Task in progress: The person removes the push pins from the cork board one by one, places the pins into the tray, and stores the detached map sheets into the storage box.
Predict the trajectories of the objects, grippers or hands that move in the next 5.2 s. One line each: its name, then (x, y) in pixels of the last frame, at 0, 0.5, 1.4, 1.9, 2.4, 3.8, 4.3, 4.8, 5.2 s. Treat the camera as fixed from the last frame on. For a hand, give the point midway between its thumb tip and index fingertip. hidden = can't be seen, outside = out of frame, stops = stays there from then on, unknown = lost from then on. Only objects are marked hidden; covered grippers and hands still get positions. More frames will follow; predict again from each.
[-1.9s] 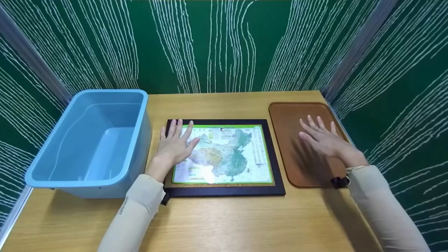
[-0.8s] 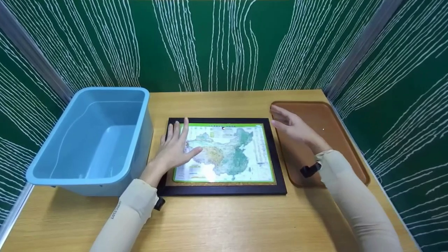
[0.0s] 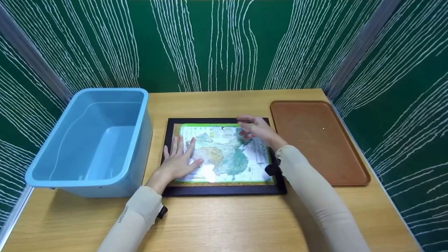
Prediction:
right hand: (247, 120) (236, 124) (231, 128) stops

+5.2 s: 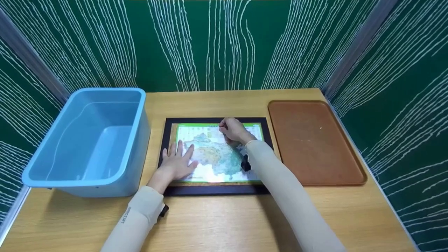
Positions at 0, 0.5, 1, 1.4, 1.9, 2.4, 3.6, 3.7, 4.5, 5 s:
small dark push pin: (220, 127) (219, 127) (220, 127) (220, 127) (221, 126) (233, 125) (295, 130) stops
right hand: (229, 127) (229, 128) (229, 127) (229, 128) (230, 127) (243, 126) (304, 129) stops

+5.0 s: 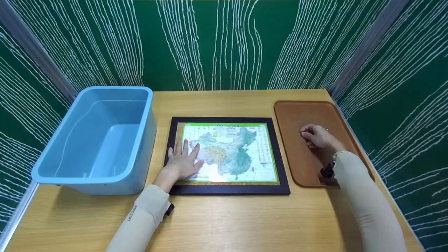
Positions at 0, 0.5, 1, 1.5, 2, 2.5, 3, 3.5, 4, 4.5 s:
right hand: (310, 132) (310, 133) (309, 133) (309, 131) (308, 132) (309, 131) (297, 132) (287, 137) (283, 141) (281, 140)

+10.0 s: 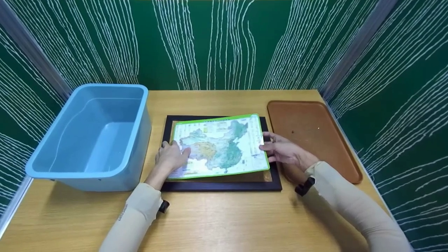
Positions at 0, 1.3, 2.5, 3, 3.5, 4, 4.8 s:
green-bordered map sheet: (218, 146) (226, 134) (217, 117) (206, 111) (187, 105) (167, 108) (153, 125)
left hand: (190, 142) (191, 136) (192, 121) (177, 112) (152, 104) (131, 114) (104, 128)
right hand: (268, 139) (281, 131) (267, 128) (259, 126) (245, 119) (232, 112) (218, 116)

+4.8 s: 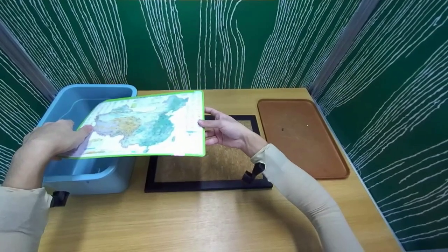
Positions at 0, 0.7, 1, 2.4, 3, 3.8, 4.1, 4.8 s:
green-bordered map sheet: (141, 125) (137, 125) (136, 124) (140, 120) (134, 122) (131, 121) (130, 120) (125, 124)
left hand: (91, 129) (86, 131) (88, 134) (120, 146) (124, 162) (121, 163) (121, 164) (119, 160)
right hand: (207, 114) (201, 114) (199, 112) (185, 107) (173, 107) (158, 104) (156, 102) (158, 113)

